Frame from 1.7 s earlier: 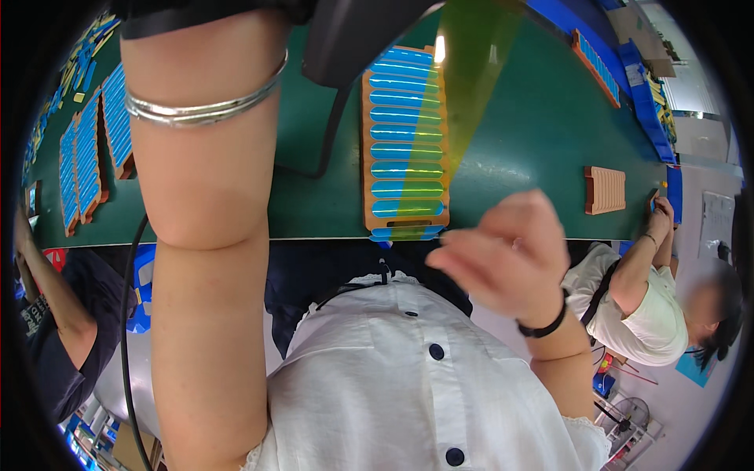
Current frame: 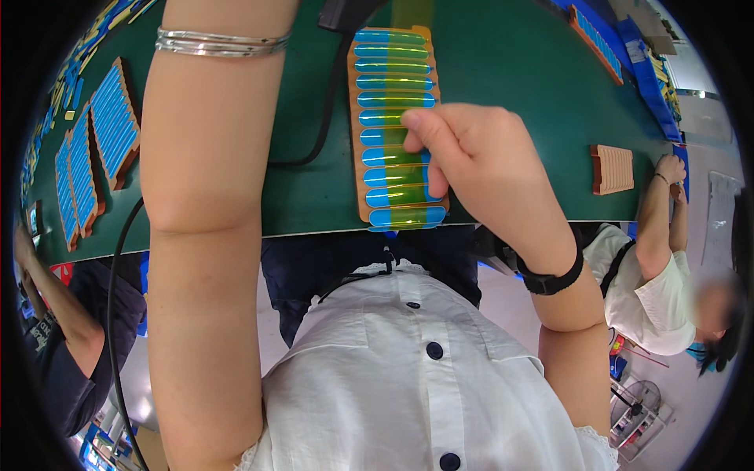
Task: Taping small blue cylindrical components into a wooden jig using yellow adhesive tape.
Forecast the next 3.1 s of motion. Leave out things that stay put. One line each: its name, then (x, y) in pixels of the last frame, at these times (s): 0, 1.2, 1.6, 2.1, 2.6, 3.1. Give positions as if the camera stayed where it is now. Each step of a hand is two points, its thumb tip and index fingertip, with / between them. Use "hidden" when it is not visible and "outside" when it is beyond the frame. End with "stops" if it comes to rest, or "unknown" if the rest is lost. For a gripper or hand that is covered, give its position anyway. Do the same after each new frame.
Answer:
wooden grooved jig: (397, 127) (545, 70) (590, 79) stops
wooden jig filled with blue components: (115, 121) (115, 121) (115, 121) (82, 141) (398, 118) (514, 308)
yellow adhesive tape strip: (409, 100) (273, 36) outside outside (372, 17) (511, 285)
row of blue components: (397, 130) (208, 157) (280, 236) (221, 251) (296, 256) (410, 276)
right hand: (409, 116)/(420, 141) (538, 95)/(533, 33) (183, 117)/(162, 71) (176, 120)/(163, 73) (470, 135)/(468, 82) (455, 346)/(454, 337)

